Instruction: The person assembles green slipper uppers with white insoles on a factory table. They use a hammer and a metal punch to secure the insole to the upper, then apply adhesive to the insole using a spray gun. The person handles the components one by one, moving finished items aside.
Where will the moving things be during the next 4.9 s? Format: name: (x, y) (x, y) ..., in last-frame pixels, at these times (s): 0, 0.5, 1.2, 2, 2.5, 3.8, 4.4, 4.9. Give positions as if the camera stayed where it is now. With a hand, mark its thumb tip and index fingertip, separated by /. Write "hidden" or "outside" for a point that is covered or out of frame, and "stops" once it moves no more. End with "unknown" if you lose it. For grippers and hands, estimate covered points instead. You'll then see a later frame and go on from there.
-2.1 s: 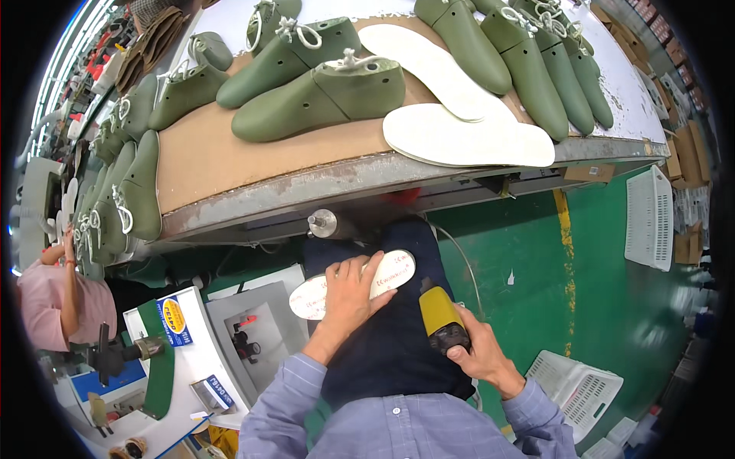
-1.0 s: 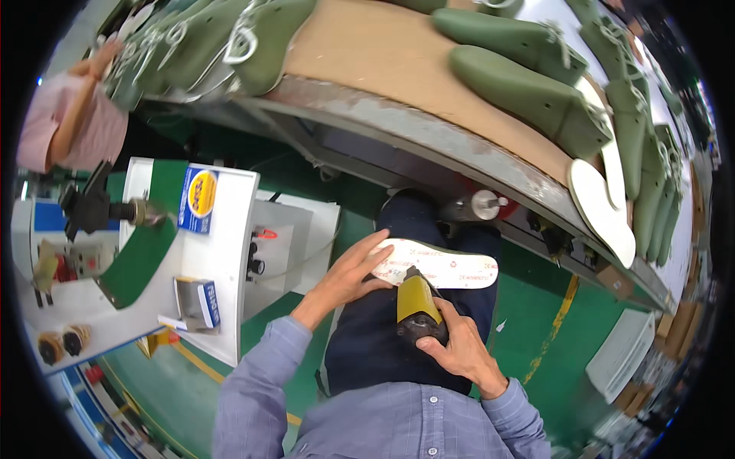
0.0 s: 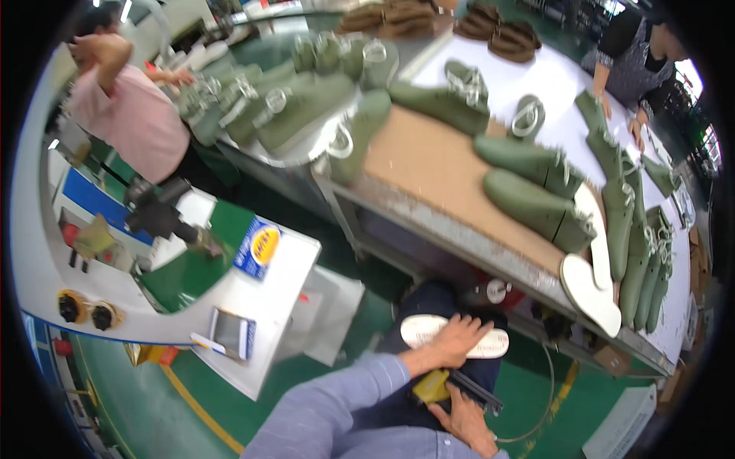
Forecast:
yellow pneumatic staple gun: (442, 388) (445, 388) (478, 386) (518, 380) (497, 393) (489, 393) hidden hidden
green shoe last with laced upper: hidden (377, 197) (389, 148) (407, 130) stops
white insole with red print: (452, 336) (395, 236) hidden hidden hidden hidden hidden hidden
left hand: (461, 353)/(487, 322) (385, 215)/(344, 173) (377, 160)/(371, 133) (530, 145)/(533, 115) (550, 233)/(570, 196) (598, 220)/(610, 216) (609, 186)/(618, 168) (603, 179)/(614, 158)
right hand: (429, 409)/(450, 385) (436, 403)/(447, 382) (441, 403)/(450, 380) (520, 391)/(519, 397) (495, 405)/(485, 413) (486, 405)/(475, 413) (489, 401)/(477, 405) (498, 391)/(491, 391)

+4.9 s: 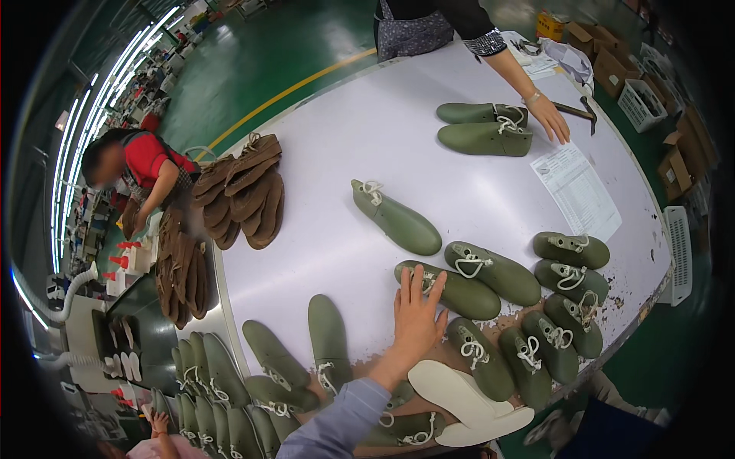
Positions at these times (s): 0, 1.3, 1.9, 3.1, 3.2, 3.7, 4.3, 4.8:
yellow pneumatic staple gun: hidden hidden hidden (488, 438) (484, 439) (458, 452) (449, 455) (453, 458)
left hand: (443, 310)/(441, 271) (546, 342)/(554, 309) (521, 351)/(530, 329) (361, 453)/(354, 447) (350, 458)/(342, 453) outside outside/(278, 454) (296, 444)/(278, 447)
right hand: (481, 452)/(483, 445) (471, 452)/(474, 450) (471, 453)/(476, 450) (490, 451)/(494, 432) (489, 452)/(491, 432) outside/(465, 450) outside/(452, 456) outside

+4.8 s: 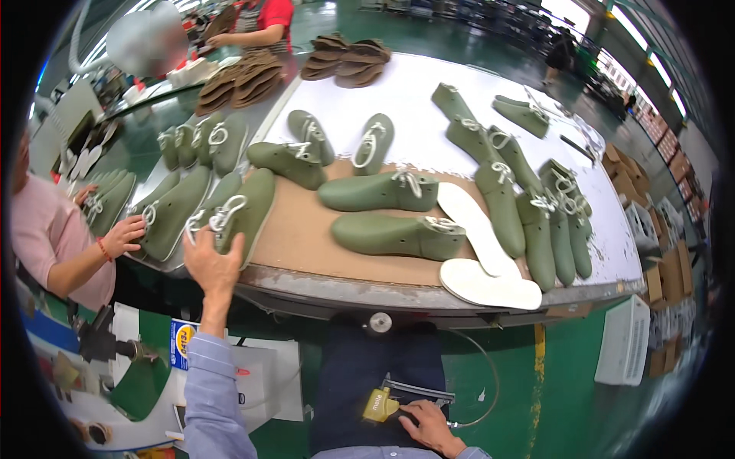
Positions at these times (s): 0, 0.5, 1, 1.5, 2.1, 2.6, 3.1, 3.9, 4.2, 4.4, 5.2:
yellow pneumatic staple gun: (394, 404) (394, 405) (394, 405) (394, 405) (394, 405) (394, 405) (394, 405) (394, 405) (394, 405) (388, 409) (445, 409)
white insole with red print: (489, 286) (489, 286) (478, 285) (477, 283) (486, 285) (568, 263) (550, 363) (365, 359) (352, 365) (365, 364) (372, 367)
green shoe last with laced upper: (397, 236) (397, 236) (390, 241) (377, 249) (381, 250) (372, 254) stops
left hand: (238, 237)/(215, 227) (397, 276)/(397, 229) (409, 258)/(406, 223) (395, 263)/(383, 234) (390, 265)/(379, 232) (483, 224)/(468, 188) (503, 181)/(495, 181) (386, 421)/(411, 408) (401, 381)/(393, 344) (400, 377)/(394, 344) (402, 379)/(406, 348)
right hand: (401, 420)/(404, 407) (487, 273)/(501, 249) (510, 309)/(512, 278) (507, 308)/(511, 281) (505, 314)/(515, 290) (571, 305)/(549, 287) (538, 386)/(535, 375) (395, 397)/(385, 359) (393, 373)/(386, 362) (413, 399)/(415, 388) (461, 418)/(442, 408)

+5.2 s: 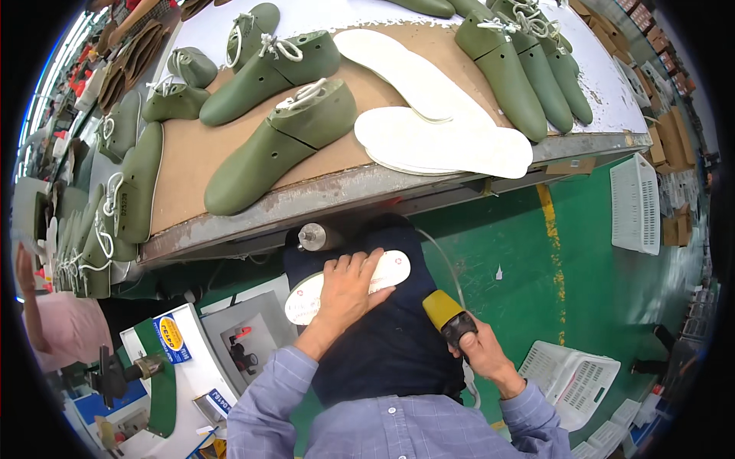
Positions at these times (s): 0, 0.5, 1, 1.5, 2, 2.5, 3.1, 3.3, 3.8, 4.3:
yellow pneumatic staple gun: (449, 318) (413, 306) (372, 317) (345, 325) (342, 324) (388, 332) stops
green shoe last with laced upper: hidden hidden hidden hidden hidden hidden (332, 302) (118, 301) (167, 177) (167, 177)
white insole with red print: (347, 286) (349, 287) (348, 283) (343, 283) (344, 284) (344, 280) (311, 310) (131, 353) hidden hidden
green shoe last with laced upper: (283, 143) (283, 143) (283, 143) (283, 143) (283, 143) (283, 143) (283, 143) (283, 143) (283, 143) (287, 161)
left hand: (388, 290)/(380, 251) (386, 290)/(383, 250) (342, 313)/(325, 274) (335, 316)/(294, 272) (337, 318)/(284, 273) (362, 305)/(335, 257) (338, 288)/(304, 255) (96, 352)/(84, 309) (206, 192)/(171, 172) (319, 167)/(286, 128)
right hand: (464, 338)/(444, 317) (411, 338)/(419, 294) (366, 349)/(375, 307) (338, 359)/(349, 312) (336, 359)/(350, 313) (385, 361)/(389, 321) (422, 295)/(409, 272) (427, 288)/(418, 271) (425, 79)/(429, 52) (419, 92)/(430, 65)

